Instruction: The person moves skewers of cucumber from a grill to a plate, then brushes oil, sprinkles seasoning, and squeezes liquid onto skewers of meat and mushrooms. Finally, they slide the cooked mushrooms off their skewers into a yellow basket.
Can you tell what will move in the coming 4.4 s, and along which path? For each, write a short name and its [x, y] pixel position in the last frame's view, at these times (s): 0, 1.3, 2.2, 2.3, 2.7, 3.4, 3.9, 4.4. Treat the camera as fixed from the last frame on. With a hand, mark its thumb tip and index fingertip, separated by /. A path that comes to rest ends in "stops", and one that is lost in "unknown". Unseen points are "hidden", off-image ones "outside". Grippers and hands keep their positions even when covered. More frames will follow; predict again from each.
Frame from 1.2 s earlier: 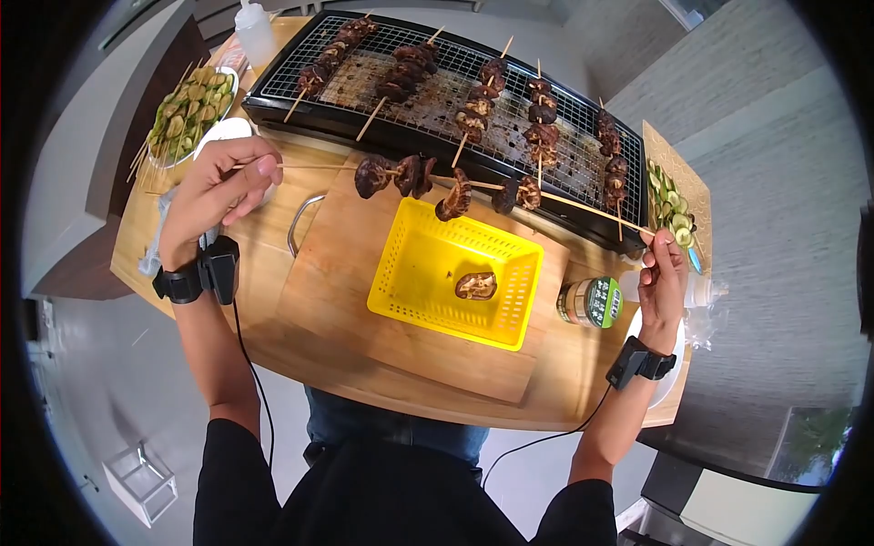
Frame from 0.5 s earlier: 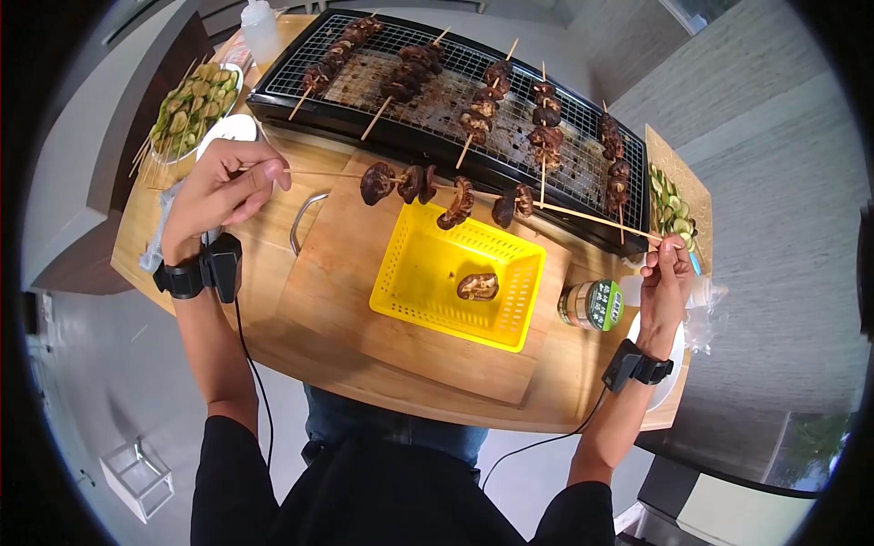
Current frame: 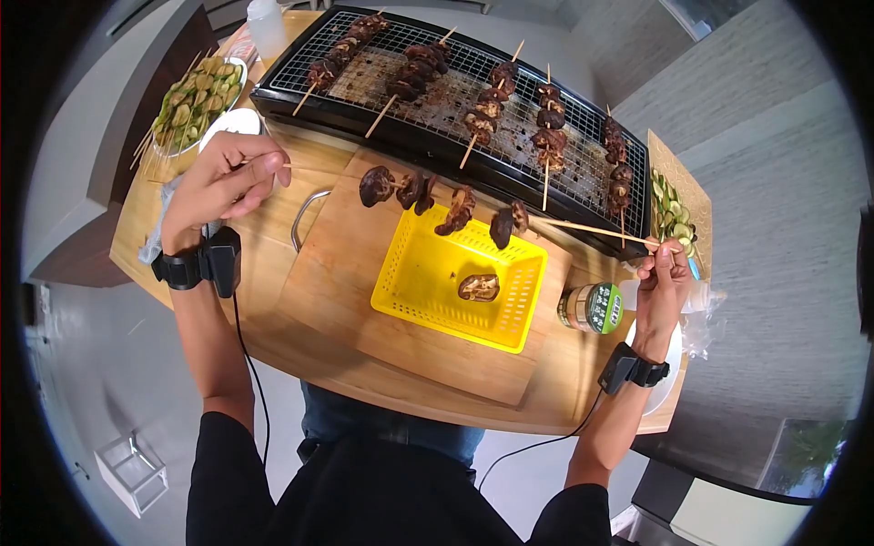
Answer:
skewer of grilled mushrooms: [408, 190] [410, 171] [413, 164] [413, 164] [415, 165] [425, 181] [425, 185] [425, 170]
bare bamboo skewer: [593, 229] [619, 227] [614, 262] [637, 251] [632, 228] [617, 228] [611, 233] [622, 245]
small grilled mushroom piece: [519, 217] [527, 192] [399, 288] stops
left hand: [279, 156]/[279, 183] [276, 153]/[274, 186] [279, 151]/[277, 184] [278, 150]/[277, 185] [281, 150]/[280, 184] [294, 163]/[300, 183] [294, 162]/[307, 174] [291, 158]/[305, 168]
right hand: [665, 248]/[661, 243] [697, 264]/[698, 258] [700, 278]/[704, 271] [716, 279]/[719, 273] [729, 282]/[729, 275] [694, 258]/[693, 251] [692, 257]/[689, 252] [705, 266]/[712, 252]

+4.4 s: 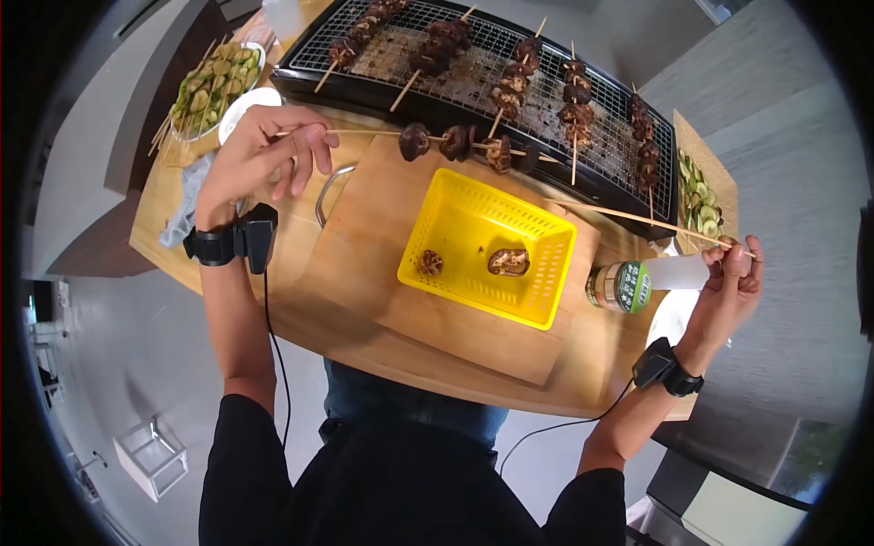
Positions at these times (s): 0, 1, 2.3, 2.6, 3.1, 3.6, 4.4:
skewer of grilled mushrooms: [452, 142] [459, 148] [458, 143] [460, 144] [462, 132] [461, 126] [453, 133]
bare bamboo skewer: [651, 222] [604, 246] [560, 239] [544, 235] [524, 222] [523, 218] [617, 202]
large grilled mushroom cap: [508, 261] [501, 262] [434, 234] [428, 235] [414, 249] [413, 243] [541, 188]
left hand: [314, 131]/[329, 142] [327, 129]/[335, 149] [324, 125]/[331, 146] [325, 125]/[336, 147] [329, 122]/[338, 142] [329, 117]/[339, 139] [312, 121]/[322, 142]
right hand: [734, 248]/[741, 234] [670, 233]/[668, 227] [637, 232]/[646, 227] [613, 226]/[619, 219] [595, 203]/[599, 200] [596, 200]/[597, 195] [677, 210]/[676, 206]

